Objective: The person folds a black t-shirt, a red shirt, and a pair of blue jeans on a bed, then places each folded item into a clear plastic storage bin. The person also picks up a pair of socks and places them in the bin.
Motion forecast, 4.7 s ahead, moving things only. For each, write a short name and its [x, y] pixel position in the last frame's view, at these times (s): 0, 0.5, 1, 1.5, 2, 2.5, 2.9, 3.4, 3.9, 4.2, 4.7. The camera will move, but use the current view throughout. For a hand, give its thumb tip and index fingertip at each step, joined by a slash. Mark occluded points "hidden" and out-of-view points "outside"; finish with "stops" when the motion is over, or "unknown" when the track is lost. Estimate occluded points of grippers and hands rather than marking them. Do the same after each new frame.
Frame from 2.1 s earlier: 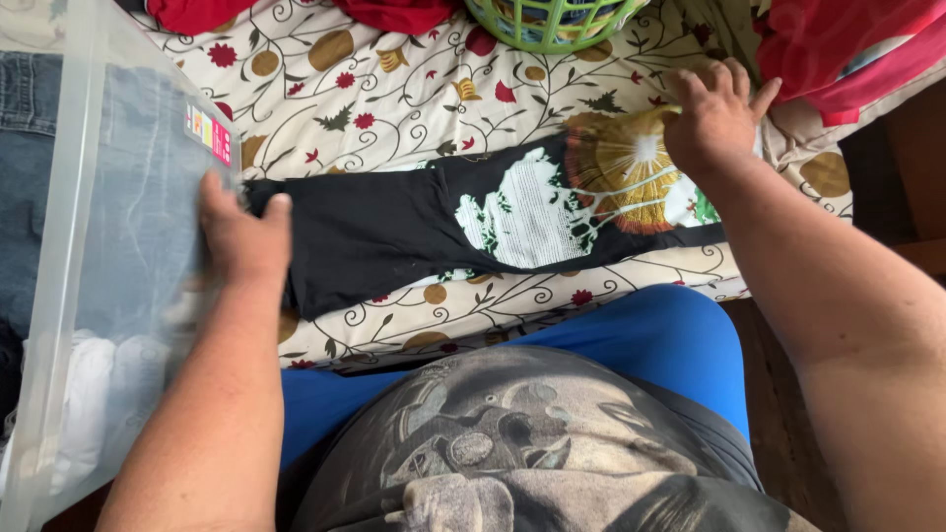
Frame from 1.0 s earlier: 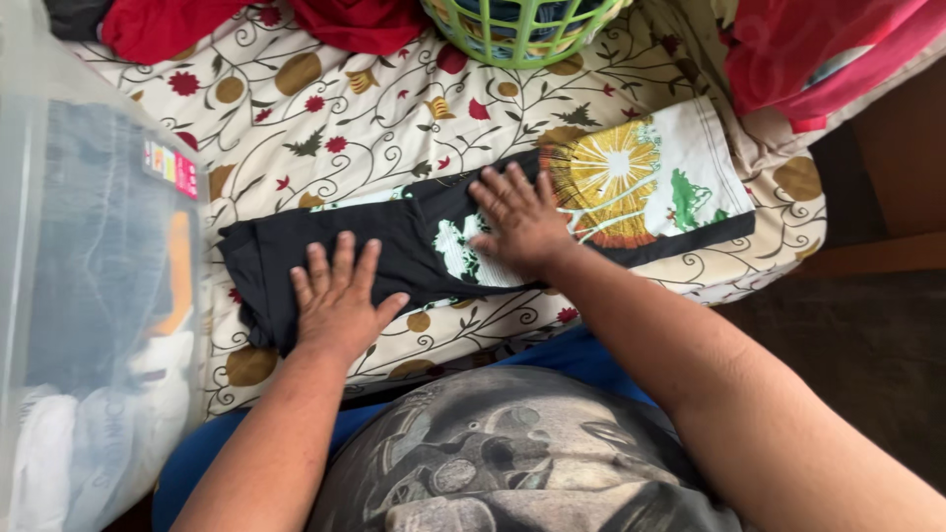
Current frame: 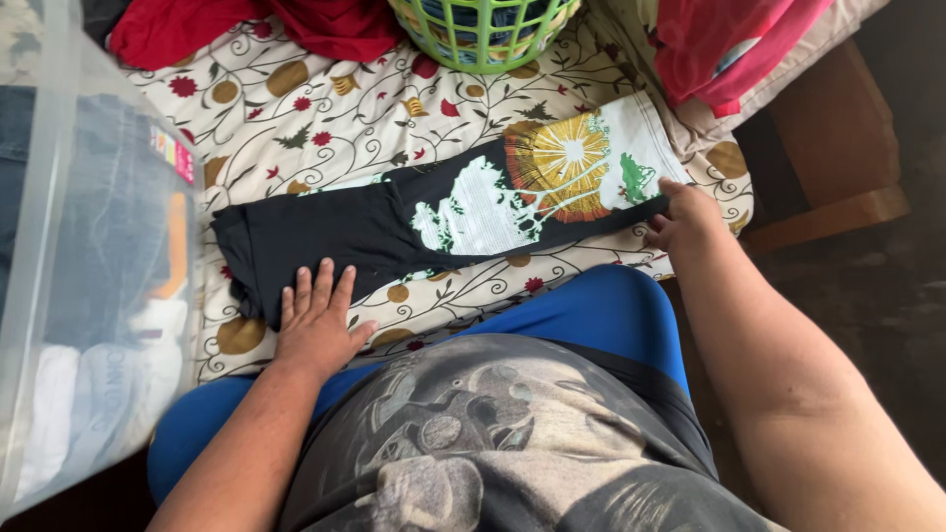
black t-shirt with tree print: [451, 211] [464, 212] [458, 214] [399, 230] [391, 233] [391, 232] [389, 233] [381, 239] [375, 246] [390, 237] [489, 226]
left hand: [375, 323]/[347, 266] [369, 327]/[349, 266] [369, 327]/[350, 269] [370, 330]/[350, 272] [371, 334]/[351, 274] [373, 333]/[351, 271] [440, 319]/[447, 254] [467, 282]/[454, 236] [449, 266]/[432, 207] [436, 311]/[441, 250] [411, 337]/[413, 275]
right hand: [664, 178]/[669, 188] [661, 173]/[652, 180] [652, 166]/[662, 154] [498, 269]/[474, 242] [471, 271]/[460, 228] [451, 296]/[442, 239] [458, 235]/[462, 183] [469, 215]/[476, 168] [513, 229]/[531, 176] [521, 212]/[520, 204] [614, 194]/[612, 175]

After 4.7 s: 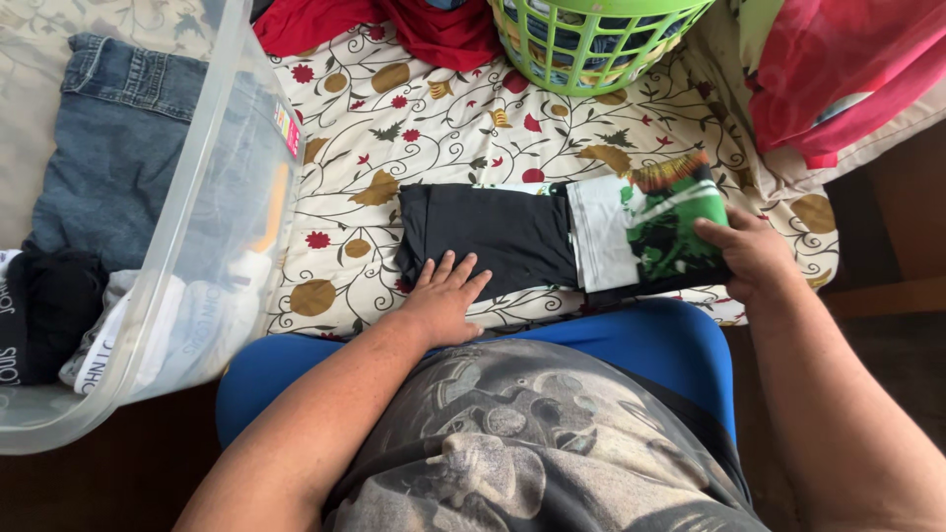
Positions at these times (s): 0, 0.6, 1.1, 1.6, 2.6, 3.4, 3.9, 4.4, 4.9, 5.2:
black t-shirt with tree print: [565, 236] [476, 226] [470, 239] [473, 247] [459, 236] [331, 379] [420, 362] [318, 363] outside outside
left hand: [475, 332]/[485, 273] [438, 224]/[441, 218] [457, 251]/[451, 194] [471, 260]/[445, 206] [400, 253]/[393, 243] [226, 294]/[328, 230] [332, 406]/[377, 363] [206, 416]/[243, 341] outside outside
right hand: [699, 220]/[697, 202] [456, 301]/[445, 268] [497, 262]/[497, 214] [498, 246]/[517, 193] [491, 224]/[491, 207] [534, 358]/[528, 282] [527, 323]/[508, 304] [473, 310]/[450, 278] [497, 300]/[487, 276] [525, 336]/[519, 309]

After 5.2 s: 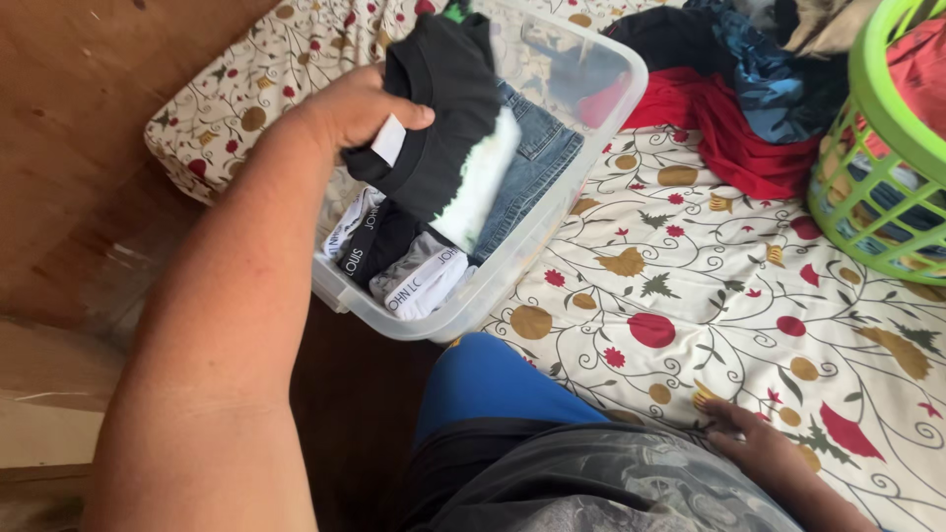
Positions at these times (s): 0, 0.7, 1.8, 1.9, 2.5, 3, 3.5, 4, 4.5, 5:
black t-shirt with tree print: [443, 133] [452, 164] [534, 156] [528, 192] stops
coral red patterned shorts: [919, 71] [919, 71] [919, 71] [919, 71] [919, 71] [919, 71] outside outside outside [820, 376]
left hand: [425, 119]/[430, 88] [412, 162]/[414, 151] [459, 249]/[475, 185] [453, 243]/[450, 182] [656, 374]/[682, 327] [618, 413]/[642, 346] [623, 359]/[635, 352] [599, 358]/[614, 346] [787, 306]/[807, 302] [780, 359]/[755, 361]
right hand: [707, 436]/[707, 407] [706, 427]/[700, 401] [699, 436]/[692, 403] [702, 434]/[693, 400] [718, 448]/[715, 415] outside outside outside outside [815, 449]/[828, 397]

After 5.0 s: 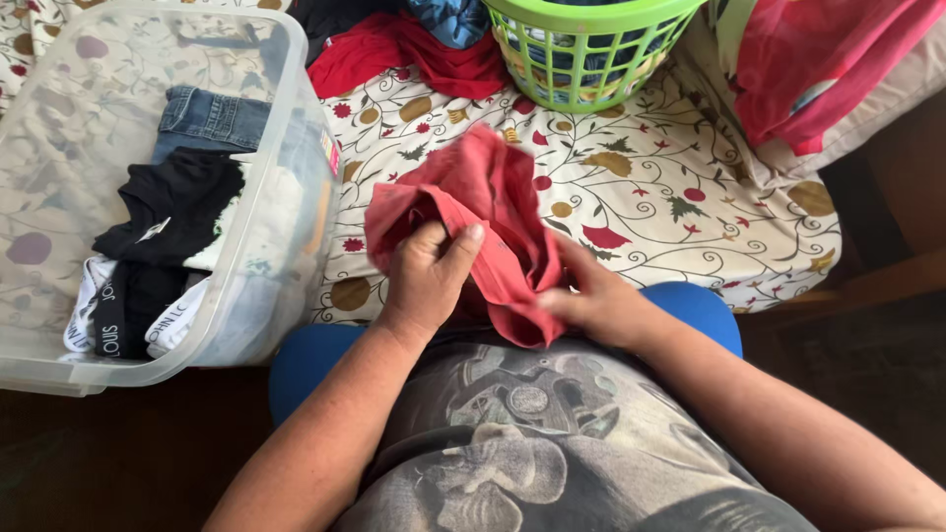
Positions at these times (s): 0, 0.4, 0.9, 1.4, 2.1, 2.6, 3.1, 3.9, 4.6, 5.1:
coral red patterned shorts: [476, 229] [496, 223] [501, 217] [505, 222] [519, 235] [516, 231] [521, 232] [496, 218] [510, 261] [493, 260]
left hand: [476, 232]/[471, 243] [361, 231]/[375, 248] [472, 237]/[471, 222] [448, 287]/[441, 247] [436, 311]/[411, 247] [431, 309]/[412, 274] [435, 330]/[431, 299] [443, 240]/[443, 241] [397, 214]/[385, 203] [359, 323]/[362, 302]
right hand: [551, 283]/[547, 239] [722, 181]/[710, 176] [522, 286]/[530, 247] [664, 182]/[638, 181] [546, 321]/[528, 280] [552, 314]/[536, 283] [551, 314]/[546, 300] [531, 320]/[518, 252] [598, 228]/[599, 197] [704, 315]/[680, 295]

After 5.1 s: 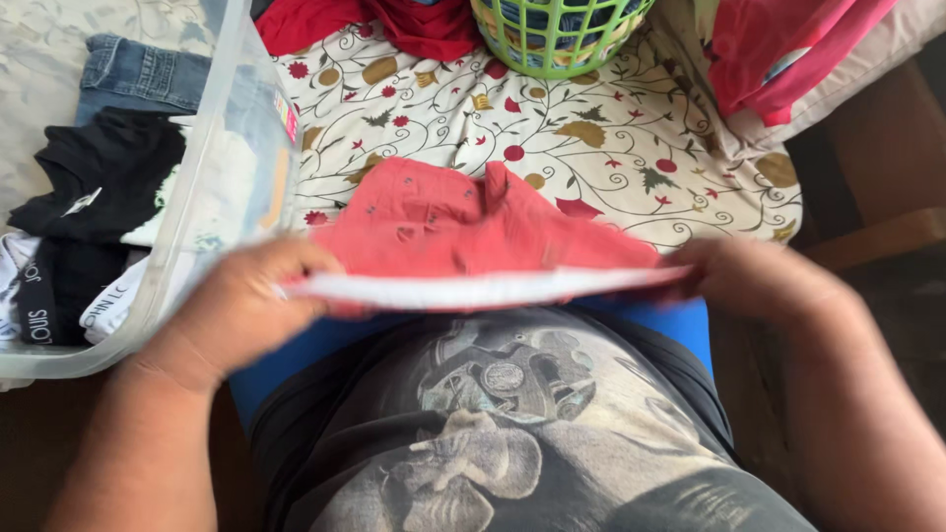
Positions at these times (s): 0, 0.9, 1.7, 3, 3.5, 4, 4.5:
coral red patterned shorts: [473, 236] [494, 109] [516, 169] [510, 150] [506, 150] [505, 166] [504, 185]
left hand: [333, 303]/[335, 281] [260, 228]/[270, 204] [396, 303]/[380, 293] [400, 211]/[395, 208] [379, 189]/[371, 184] [366, 259]/[361, 256] [346, 347]/[363, 320]
right hand: [684, 290]/[661, 271] [819, 94]/[788, 74] [683, 258]/[672, 228] [619, 197]/[617, 187] [644, 146]/[637, 138] [684, 203]/[675, 193] [696, 294]/[652, 263]

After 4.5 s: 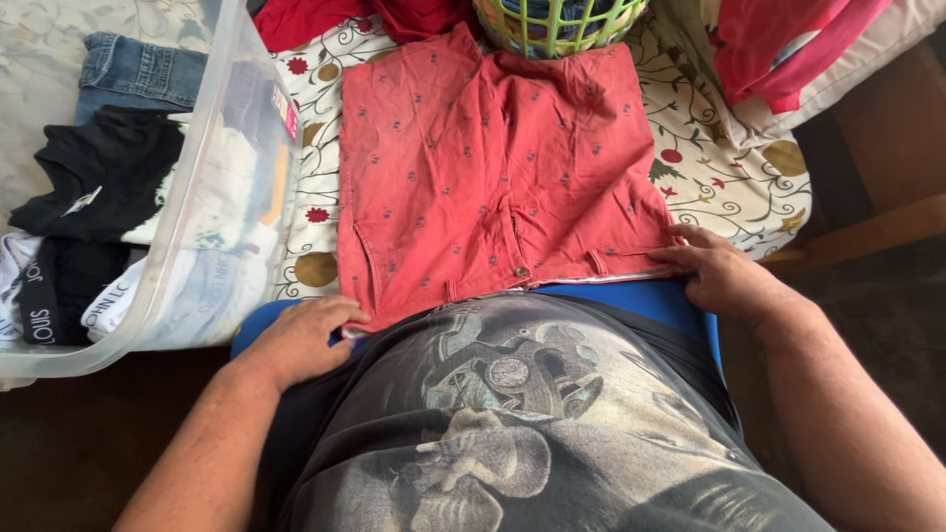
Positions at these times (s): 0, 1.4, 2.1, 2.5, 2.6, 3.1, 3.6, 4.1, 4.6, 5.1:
coral red patterned shorts: [500, 177] [489, 200] [493, 202] [487, 198] [488, 199] [490, 200] [489, 197] [491, 199] [595, 192] [527, 25]
left hand: [346, 346]/[362, 318] [305, 332]/[312, 325] [327, 327]/[328, 317] [320, 318]/[321, 316] [319, 315]/[319, 316] [320, 315]/[322, 310] [326, 304]/[321, 295] [492, 339]/[477, 277] [326, 214]/[330, 207] outside
right hand: [699, 283]/[653, 253] [738, 246]/[732, 238] [751, 232]/[750, 221] [740, 248]/[734, 237] [740, 248]/[734, 236] [736, 247]/[732, 236] [727, 255]/[721, 236] [512, 337]/[497, 290] [757, 128]/[770, 105] [799, 87]/[795, 75]

